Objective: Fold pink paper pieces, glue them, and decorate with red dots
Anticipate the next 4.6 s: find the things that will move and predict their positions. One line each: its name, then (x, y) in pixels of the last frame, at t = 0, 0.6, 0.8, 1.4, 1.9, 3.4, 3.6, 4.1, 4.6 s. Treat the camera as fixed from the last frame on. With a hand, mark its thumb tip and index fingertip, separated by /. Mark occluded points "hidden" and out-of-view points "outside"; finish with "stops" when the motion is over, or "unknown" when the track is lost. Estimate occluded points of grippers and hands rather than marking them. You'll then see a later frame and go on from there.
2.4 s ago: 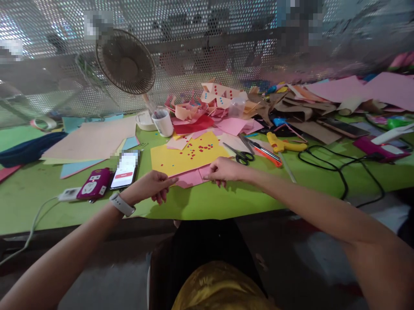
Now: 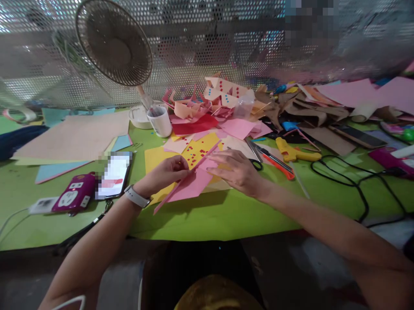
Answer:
folded pink paper: (193, 179) (199, 176) (202, 175) (206, 174) (203, 172) (210, 176) (213, 179) (215, 182) (215, 183)
left hand: (195, 172)/(188, 170) (200, 174)/(194, 173) (202, 174)/(200, 173) (205, 173)/(206, 173) (203, 169)/(204, 171) (208, 178)/(208, 184) (210, 180)/(212, 186) (212, 182)/(213, 183) (214, 185)/(214, 188)
right hand: (216, 172)/(206, 172) (216, 175)/(205, 177) (214, 173)/(206, 173) (213, 173)/(208, 173) (226, 154)/(221, 138) (212, 169)/(211, 169) stops

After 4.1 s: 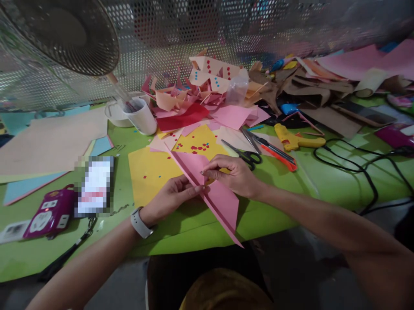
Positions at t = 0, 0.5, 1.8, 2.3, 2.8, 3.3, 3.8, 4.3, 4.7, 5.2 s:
folded pink paper: (208, 187) (208, 189) (204, 189) (204, 191) (202, 191) (202, 192) (199, 191) (198, 190) (201, 184) (197, 176)
left hand: (204, 188)/(206, 186) (207, 191)/(208, 192) (207, 188)/(207, 188) (207, 190)/(208, 187) (206, 189)/(202, 195) (207, 189)/(207, 187) (205, 188)/(206, 183) (203, 189)/(202, 176) (198, 185)/(199, 179) (195, 177)/(195, 170)
right hand: (203, 174)/(201, 176) (201, 174)/(202, 172) (200, 173)/(199, 160) (201, 176)/(202, 159) (201, 173)/(210, 179) (200, 180)/(213, 185) (197, 182)/(214, 186) (198, 180)/(213, 184) (204, 171)/(220, 175) (202, 178)/(211, 175)

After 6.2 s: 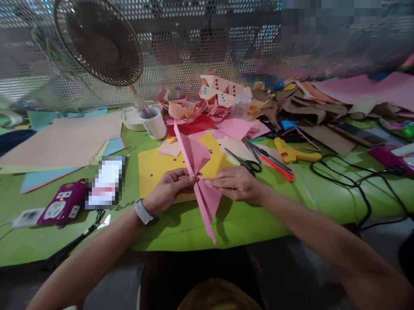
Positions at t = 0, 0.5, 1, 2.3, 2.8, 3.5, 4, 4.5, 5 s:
folded pink paper: (199, 178) (199, 180) (199, 180) (197, 183) (198, 185) (197, 182) (195, 184) (195, 178) (192, 186)
left hand: (197, 178)/(196, 178) (201, 179)/(197, 179) (201, 180)/(197, 178) (203, 184)/(199, 173) (200, 183)/(196, 177) (199, 182)/(196, 175) (198, 185)/(197, 176) (196, 176)/(198, 171) (196, 187)/(191, 192)
right hand: (214, 188)/(201, 184) (214, 190)/(201, 189) (205, 185)/(214, 191) (206, 188)/(213, 194) (209, 186)/(212, 194) (215, 186)/(214, 194) (206, 187)/(212, 194) (218, 161)/(217, 183) (229, 142)/(227, 147)

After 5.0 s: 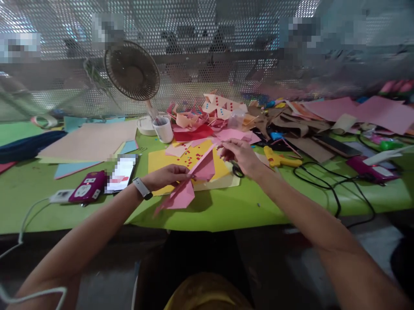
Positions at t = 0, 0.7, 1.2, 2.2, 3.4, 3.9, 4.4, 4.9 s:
folded pink paper: (191, 177) (190, 187) stops
left hand: (194, 178)/(190, 183) (190, 181)/(193, 176) (194, 220)/(190, 183) (183, 188)/(191, 178) (188, 196)/(193, 177) (190, 205)/(193, 178) (186, 195)/(193, 177) (188, 197)/(192, 177)
right hand: (220, 144)/(220, 149) (199, 188)/(194, 174) (201, 195)/(194, 182) (204, 203)/(190, 195) (203, 207)/(196, 208) (193, 194)/(193, 192) (195, 193)/(193, 187) (193, 197)/(190, 193)

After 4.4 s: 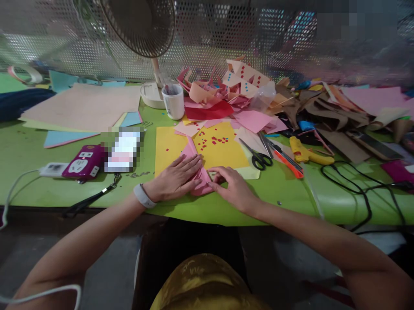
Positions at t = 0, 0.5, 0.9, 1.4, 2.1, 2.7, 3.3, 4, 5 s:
folded pink paper: (200, 175) (200, 174) (199, 174) (199, 174) (198, 174) (201, 170) (196, 160) stops
right hand: (208, 182)/(206, 174) (207, 186)/(202, 180) (206, 188)/(200, 182) (205, 189)/(200, 182) (207, 193)/(201, 182) (210, 201)/(203, 182) (203, 181)/(198, 171) (205, 182)/(199, 165) (199, 170)/(219, 177)

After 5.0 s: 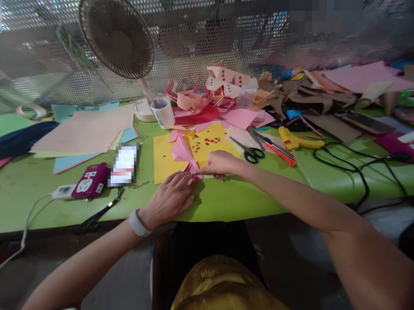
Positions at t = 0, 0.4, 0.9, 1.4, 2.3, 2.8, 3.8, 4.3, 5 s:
folded pink paper: (190, 162) (188, 162) (185, 156) (183, 148) (201, 164) (202, 165) (204, 164) (203, 164) (202, 159)
left hand: (193, 196)/(201, 181) (178, 201)/(188, 189) (164, 160)/(169, 157) (182, 161)/(183, 145) (197, 141)/(198, 139) (196, 154)/(200, 148) (204, 177)/(205, 153) stops
right hand: (194, 173)/(214, 177) (194, 171)/(214, 177) (187, 157)/(198, 163) (184, 157)/(185, 161) (211, 179)/(197, 180) (209, 185)/(197, 176) (211, 185)/(208, 186) (212, 185)/(206, 188) (203, 174)/(203, 174)

